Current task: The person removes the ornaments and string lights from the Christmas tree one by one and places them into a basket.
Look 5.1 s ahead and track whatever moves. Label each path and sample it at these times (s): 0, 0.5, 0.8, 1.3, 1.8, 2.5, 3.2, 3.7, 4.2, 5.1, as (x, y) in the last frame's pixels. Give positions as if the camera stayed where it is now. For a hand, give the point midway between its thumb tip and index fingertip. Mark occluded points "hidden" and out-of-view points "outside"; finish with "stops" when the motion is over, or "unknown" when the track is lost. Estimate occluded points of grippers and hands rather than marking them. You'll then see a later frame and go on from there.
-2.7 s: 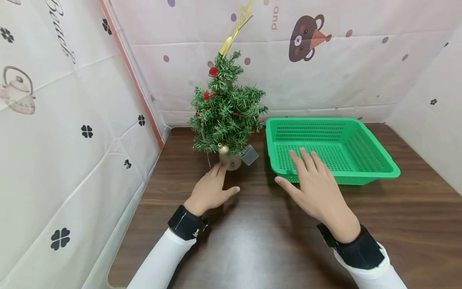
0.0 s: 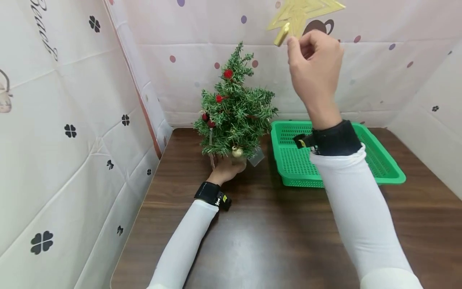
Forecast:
gold star tree topper: (301, 10) (330, 63) (325, 104) (320, 130) (309, 153) (306, 165) (315, 163) stops
right hand: (293, 42) (332, 92) (329, 126) (329, 149) (325, 164) (326, 172) (317, 121) (259, 151) (237, 152) (238, 149)

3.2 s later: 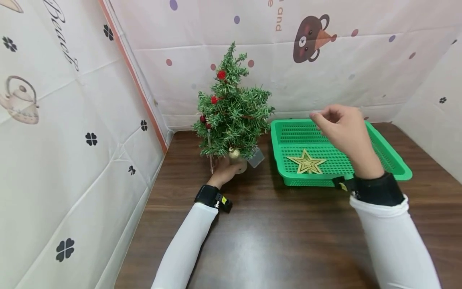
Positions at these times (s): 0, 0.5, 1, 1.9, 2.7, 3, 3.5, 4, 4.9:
small gold ball ornament: (234, 153) (234, 153) (233, 152) (237, 149) (243, 145) (251, 141) (268, 131) (295, 128) (304, 139)
right hand: (314, 119) (255, 152) (233, 153) (234, 150) (241, 144) (249, 139) (267, 131) (294, 128) (304, 144)

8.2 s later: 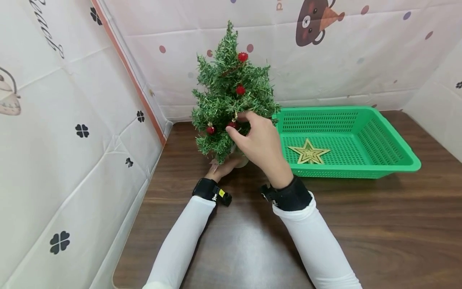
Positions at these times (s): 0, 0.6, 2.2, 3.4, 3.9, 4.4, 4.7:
dark red ball ornament: (232, 125) (234, 123) (239, 120) (294, 125) (298, 141) (298, 158) (296, 159)
right hand: (232, 122) (232, 121) (240, 118) (293, 123) (298, 142) (300, 160) (300, 160)

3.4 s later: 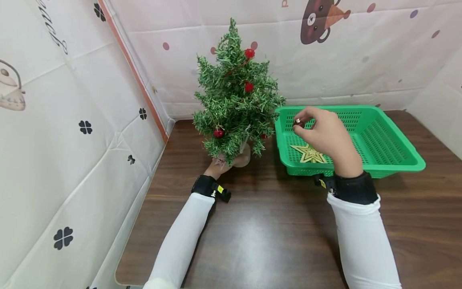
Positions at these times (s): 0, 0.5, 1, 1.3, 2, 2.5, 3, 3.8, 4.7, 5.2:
dark red ball ornament: (299, 124) (302, 140) (302, 157) (299, 158) (293, 161) (293, 161) hidden hidden hidden hidden
right hand: (298, 122) (302, 141) (304, 159) (303, 159) (302, 158) (296, 145) (268, 130) (221, 130) (221, 126) (223, 120)

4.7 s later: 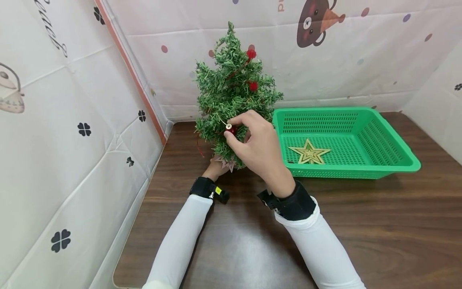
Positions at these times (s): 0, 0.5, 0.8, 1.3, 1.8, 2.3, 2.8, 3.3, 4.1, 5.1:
dark red ball ornament: (230, 130) (232, 124) (233, 121) (233, 121) (238, 116) (252, 111) (295, 102) (308, 117) (304, 160) hidden
right hand: (227, 127) (230, 121) (230, 118) (229, 118) (237, 113) (251, 109) (296, 97) (309, 114) (302, 162) (302, 164)

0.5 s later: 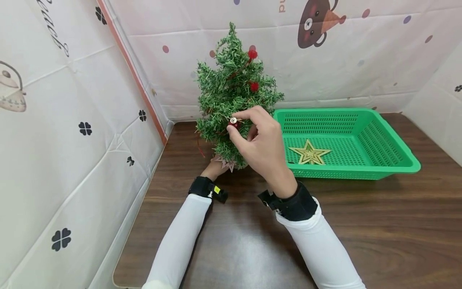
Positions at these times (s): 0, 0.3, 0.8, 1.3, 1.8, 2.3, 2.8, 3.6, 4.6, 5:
dark red ball ornament: (233, 124) (234, 121) (233, 121) (239, 116) (253, 111) (296, 102) (309, 117) (304, 160) hidden hidden
right hand: (231, 121) (231, 118) (230, 118) (238, 114) (252, 109) (297, 97) (309, 115) (302, 163) (302, 164) (283, 138)

